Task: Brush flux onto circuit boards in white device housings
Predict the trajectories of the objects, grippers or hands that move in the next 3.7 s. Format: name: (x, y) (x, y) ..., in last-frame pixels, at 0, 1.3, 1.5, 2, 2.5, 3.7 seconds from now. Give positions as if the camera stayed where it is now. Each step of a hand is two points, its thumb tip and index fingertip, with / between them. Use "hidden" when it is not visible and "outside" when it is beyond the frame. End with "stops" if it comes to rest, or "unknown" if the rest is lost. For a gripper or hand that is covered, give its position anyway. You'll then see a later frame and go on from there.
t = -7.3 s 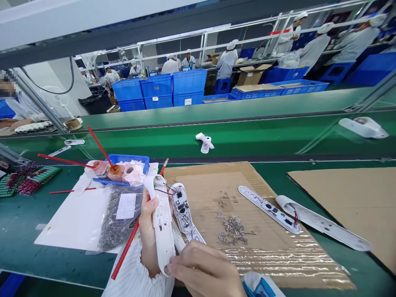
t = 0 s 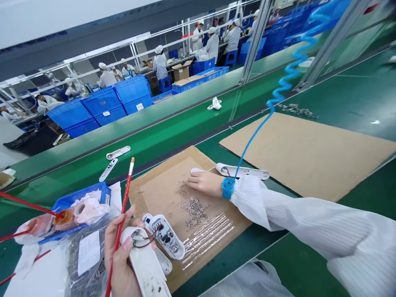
white device housing with wired circuit board: (147, 266) (144, 253) (143, 252) (144, 247) (148, 249) (148, 253)
red-handled flux brush: (121, 224) (105, 235) (105, 238) (108, 238) (109, 240) (112, 245)
left hand: (130, 233)/(118, 217) (114, 213)/(110, 207) (115, 213)/(109, 207) (119, 215)/(111, 210) (121, 210)/(114, 205) (125, 214)/(117, 208)
right hand: (193, 184)/(191, 187) (163, 283)/(164, 280) (169, 271)/(162, 284) (167, 263)/(163, 272) (179, 262)/(175, 267) (172, 293)/(177, 275)

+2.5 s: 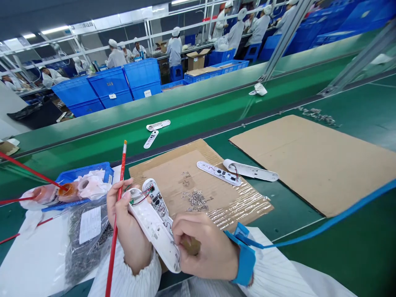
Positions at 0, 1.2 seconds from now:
right hand: (184, 246)/(181, 250) (176, 272)/(180, 257)

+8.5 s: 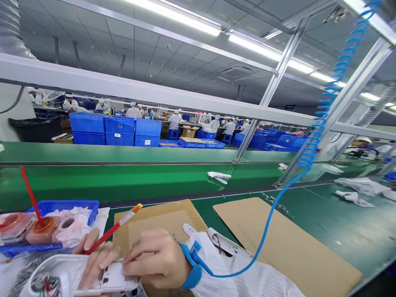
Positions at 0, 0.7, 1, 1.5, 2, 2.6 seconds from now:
white device housing with wired circuit board: (90, 275) (109, 268) (114, 268) (122, 270) (122, 270) (120, 264)
red-handled flux brush: (111, 230) (130, 223) (134, 224) (147, 232) (143, 232) (149, 228)
left hand: (100, 246)/(82, 252) (116, 226)/(102, 240) (118, 230)/(104, 241) (130, 230)/(119, 245) (127, 229)/(115, 246) (128, 227)/(115, 242)
right hand: (133, 269)/(123, 281) (165, 281)/(154, 276) (169, 283)/(158, 278) (173, 294)/(166, 285) (171, 296)/(167, 290) (170, 280)/(164, 277)

